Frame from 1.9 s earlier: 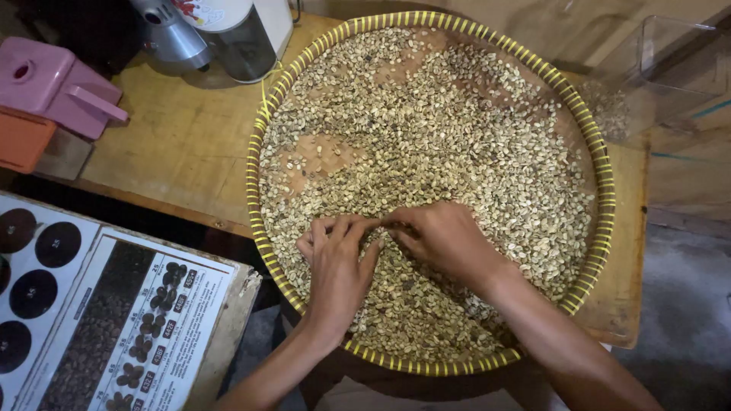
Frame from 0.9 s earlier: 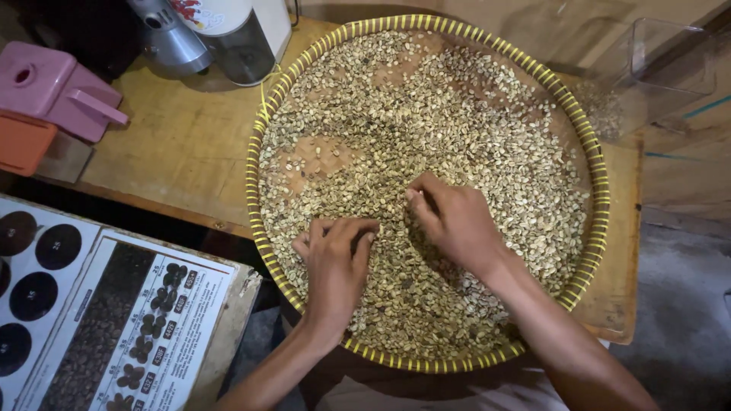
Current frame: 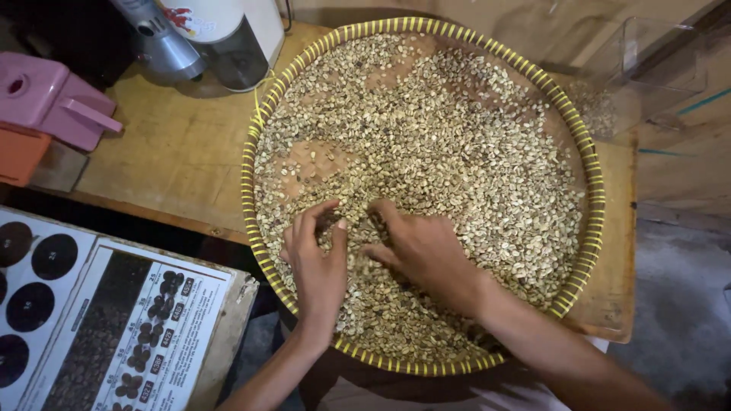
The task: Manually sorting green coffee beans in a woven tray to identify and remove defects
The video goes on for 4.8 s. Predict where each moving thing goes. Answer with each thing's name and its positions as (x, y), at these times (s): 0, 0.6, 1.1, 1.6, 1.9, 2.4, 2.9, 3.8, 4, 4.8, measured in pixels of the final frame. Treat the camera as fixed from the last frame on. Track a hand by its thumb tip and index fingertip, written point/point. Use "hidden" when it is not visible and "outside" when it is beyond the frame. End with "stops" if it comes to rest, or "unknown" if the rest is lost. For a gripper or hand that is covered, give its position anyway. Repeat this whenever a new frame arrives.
left hand: (345, 226)/(339, 205) (333, 229)/(339, 205) (335, 230)/(339, 207) (351, 239)/(362, 226) (344, 220)/(350, 210) (352, 225)/(355, 200) (350, 223)/(358, 201) (367, 234)/(357, 214) (371, 241)/(364, 221) (321, 206)/(331, 193)
right hand: (366, 255)/(375, 218) (379, 246)/(367, 236) (390, 232)/(381, 233) (389, 209)/(375, 199) (376, 193)/(365, 185) (371, 200)/(359, 202) (377, 182)/(371, 184) (387, 154)/(357, 172) (387, 156)/(358, 168) (374, 296)/(379, 311)

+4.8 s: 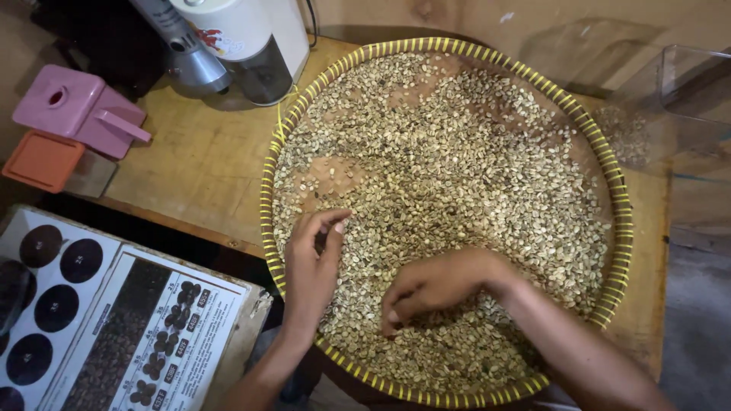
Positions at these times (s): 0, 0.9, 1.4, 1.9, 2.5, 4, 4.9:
left hand: (338, 228)/(349, 216) (371, 262)/(372, 247) (353, 236)/(351, 226) (342, 233)/(347, 225) (339, 239)/(348, 226) (349, 243)/(359, 231) (366, 251)/(370, 236)
right hand: (387, 323)/(391, 339) (405, 188)/(394, 183) (421, 343)/(414, 345) (375, 243)/(359, 225) (399, 213)/(387, 193) (398, 241)/(379, 234) (403, 233)/(387, 226)

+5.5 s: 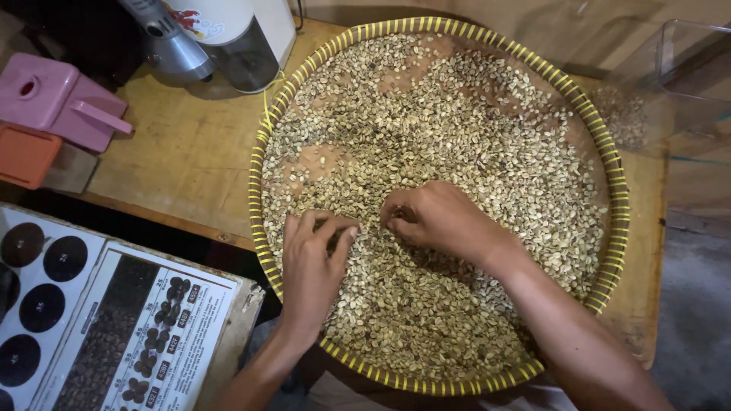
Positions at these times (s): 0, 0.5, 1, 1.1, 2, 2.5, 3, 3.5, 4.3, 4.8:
left hand: (352, 234)/(355, 227) (361, 239)/(363, 227) (360, 241)/(362, 229) (362, 239)/(363, 230) (386, 267)/(380, 241) (372, 250)/(375, 240) (359, 244)/(366, 237) (373, 253)/(376, 243) (382, 276)/(381, 253) (361, 246)/(371, 237)
right hand: (393, 230)/(381, 222) (406, 255)/(393, 244) (398, 258)/(392, 252) (396, 261)/(392, 253) (402, 212)/(394, 204) (402, 271)/(391, 261) (394, 286)/(395, 284) (405, 227)/(400, 228) (408, 253)/(394, 239) (399, 251)/(387, 234)

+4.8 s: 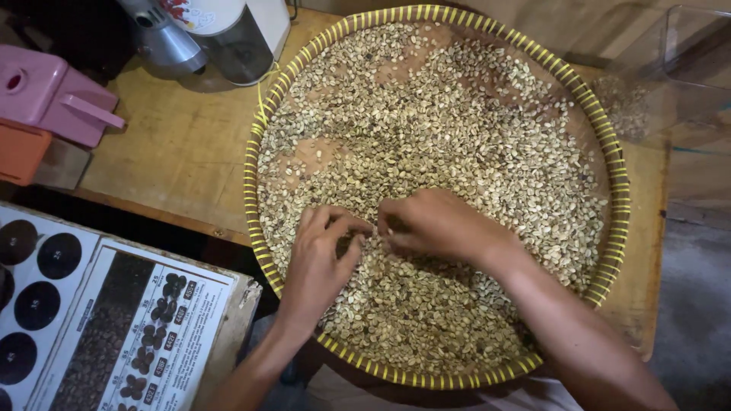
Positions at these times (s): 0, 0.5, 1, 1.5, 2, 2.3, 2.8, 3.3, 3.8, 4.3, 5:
left hand: (358, 240)/(367, 231) (342, 236)/(360, 229) (338, 223)/(348, 218) (337, 229)/(348, 221) (341, 235)/(352, 225) (349, 237)/(358, 230) (359, 242)/(368, 237) (339, 241)/(356, 231) (359, 245)/(367, 249) (346, 245)/(363, 223) (345, 243)/(364, 213)
right hand: (397, 245)/(384, 229) (404, 203)/(403, 190) (375, 268)/(364, 220) (397, 203)/(392, 193) (395, 216)/(386, 212) (397, 229)/(385, 220) (402, 223)/(384, 207) (407, 234)/(396, 233) (402, 221)/(398, 228) (410, 207)/(395, 202) (404, 198)/(391, 192)

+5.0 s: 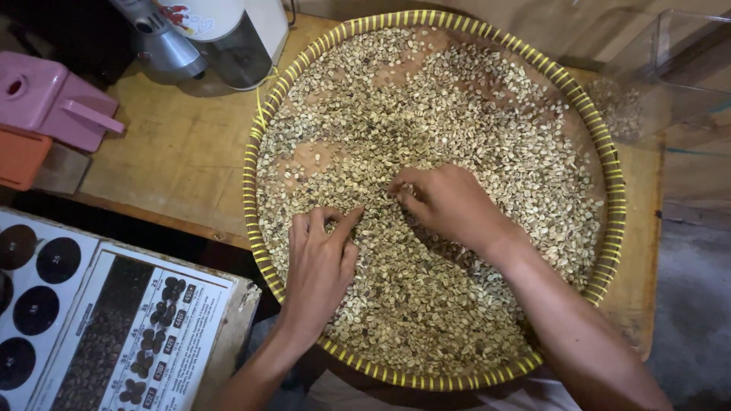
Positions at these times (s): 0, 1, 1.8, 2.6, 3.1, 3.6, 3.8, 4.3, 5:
left hand: (344, 245)/(362, 214) (344, 245)/(362, 215) (346, 247)/(362, 216) (346, 236)/(354, 207) (371, 253)/(394, 249) (338, 232)/(343, 208) (338, 235)/(346, 211) (337, 232)/(343, 201) (319, 227)/(334, 205)
right hand: (402, 199)/(389, 194) (411, 195)/(400, 190) (376, 220)/(372, 209) (406, 172)/(408, 194) (420, 153)/(402, 152) (381, 220)/(370, 200) (387, 243)/(370, 240) (378, 233)/(362, 241) (393, 202)/(376, 179)

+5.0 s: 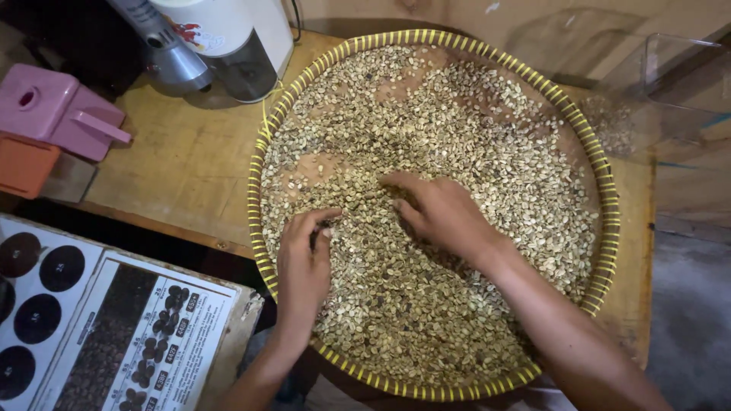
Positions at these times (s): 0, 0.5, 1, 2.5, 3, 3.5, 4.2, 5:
left hand: (323, 237)/(337, 216) (331, 244)/(340, 220) (330, 240)/(342, 218) (318, 246)/(325, 226) (310, 230)/(324, 216) (304, 228)/(309, 210) (325, 238)/(342, 222) (329, 261)/(338, 246)
right hand: (395, 214)/(378, 191) (369, 250)/(357, 215) (367, 262)/(358, 256) (366, 247)/(356, 245) (351, 258)/(345, 248) (367, 234)/(361, 227) (375, 223)/(369, 220) (361, 269)/(355, 254)

